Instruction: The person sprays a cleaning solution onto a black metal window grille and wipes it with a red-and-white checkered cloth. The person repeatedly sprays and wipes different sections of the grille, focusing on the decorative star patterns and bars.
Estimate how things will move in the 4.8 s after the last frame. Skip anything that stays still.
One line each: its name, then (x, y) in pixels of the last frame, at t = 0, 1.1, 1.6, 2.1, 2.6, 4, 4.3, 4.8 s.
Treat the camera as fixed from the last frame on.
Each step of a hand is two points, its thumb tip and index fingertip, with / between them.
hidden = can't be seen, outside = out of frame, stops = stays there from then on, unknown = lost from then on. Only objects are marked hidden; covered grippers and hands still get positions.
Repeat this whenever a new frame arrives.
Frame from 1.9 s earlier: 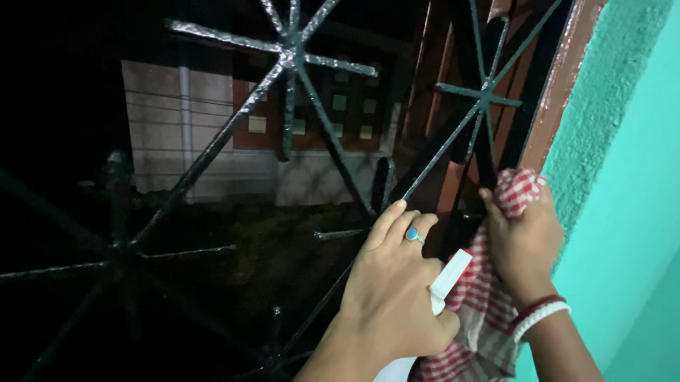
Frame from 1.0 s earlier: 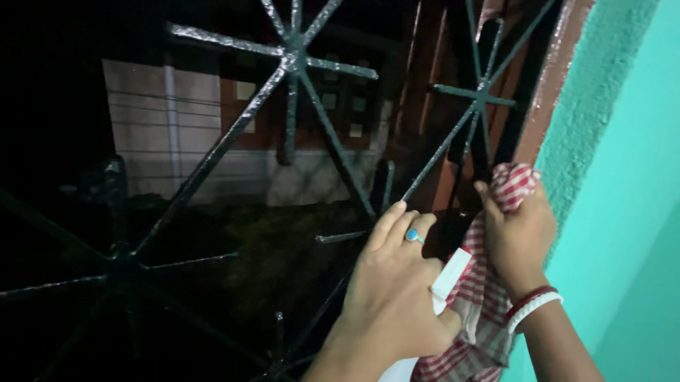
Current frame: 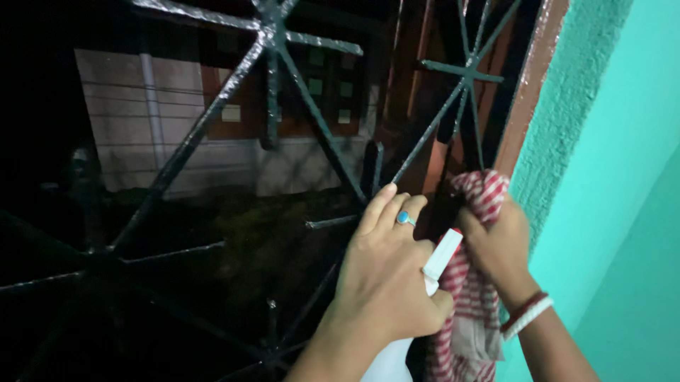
red-and-white checkered cloth: (470, 278) (470, 270) (468, 225) (474, 245) (468, 265) (447, 237) (445, 250) (438, 242)
white spray bottle with red nozzle: (408, 325) (410, 326) (411, 318) (410, 322) (407, 323) (385, 341) (347, 337) (342, 336)
left hand: (440, 288)/(420, 258) (436, 293)/(415, 267) (435, 293)/(418, 266) (434, 294)/(417, 268) (437, 291)/(414, 265) (404, 326)/(405, 295) (360, 313)/(367, 280) (359, 315)/(354, 293)
right hand: (465, 211)/(460, 184) (468, 179)/(491, 178) (467, 113)/(485, 118) (467, 146)/(492, 144) (467, 177)/(488, 181) (438, 148)/(450, 151) (457, 162)/(458, 169) (450, 133)/(470, 158)

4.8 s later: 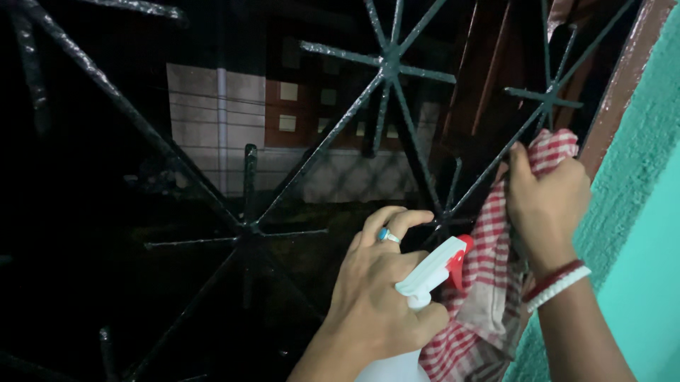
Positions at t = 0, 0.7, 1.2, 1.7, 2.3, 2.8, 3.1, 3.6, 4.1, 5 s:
red-and-white checkered cloth: (497, 255) (496, 247) (512, 236) (500, 241) (506, 246) (479, 284) (501, 250) (478, 280) (500, 235) (496, 258)
right hand: (517, 148)/(537, 174) (521, 138)/(546, 158) (505, 138)/(520, 123) (490, 140)/(505, 133) (489, 146)/(500, 144) (456, 196)/(463, 191) (492, 133)/(509, 136) (457, 194)/(465, 196) (503, 124)/(520, 131) (503, 147)/(510, 181)

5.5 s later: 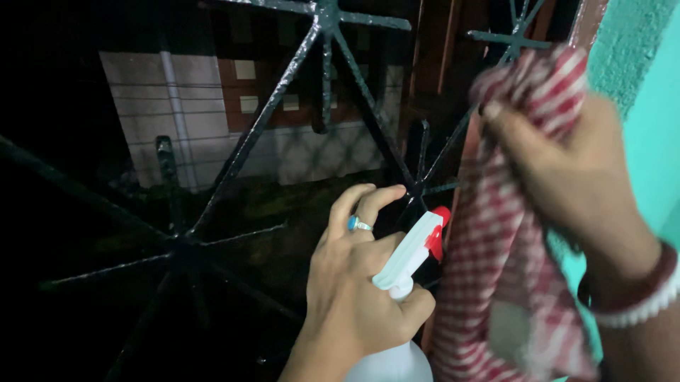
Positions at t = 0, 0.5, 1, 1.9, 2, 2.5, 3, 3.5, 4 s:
red-and-white checkered cloth: (508, 223) (489, 202) (497, 186) (505, 179) (503, 179) (498, 180) (495, 183) (501, 183) (506, 185)
white spray bottle with red nozzle: (397, 313) (395, 317) (397, 316) (404, 320) (404, 319) (403, 323) stops
left hand: (410, 289)/(407, 267) (412, 287)/(413, 261) (416, 286)/(421, 253) (420, 293)/(418, 265) (422, 294)/(421, 265) (419, 294)/(411, 276) stops
right hand: (495, 116)/(484, 130) (484, 90)/(494, 77) (507, 74)/(525, 42) (509, 69)/(521, 54) (496, 66)/(506, 50) (475, 64)/(502, 48) (483, 65)/(506, 40) (498, 68)/(524, 54) (529, 33)/(537, 46)

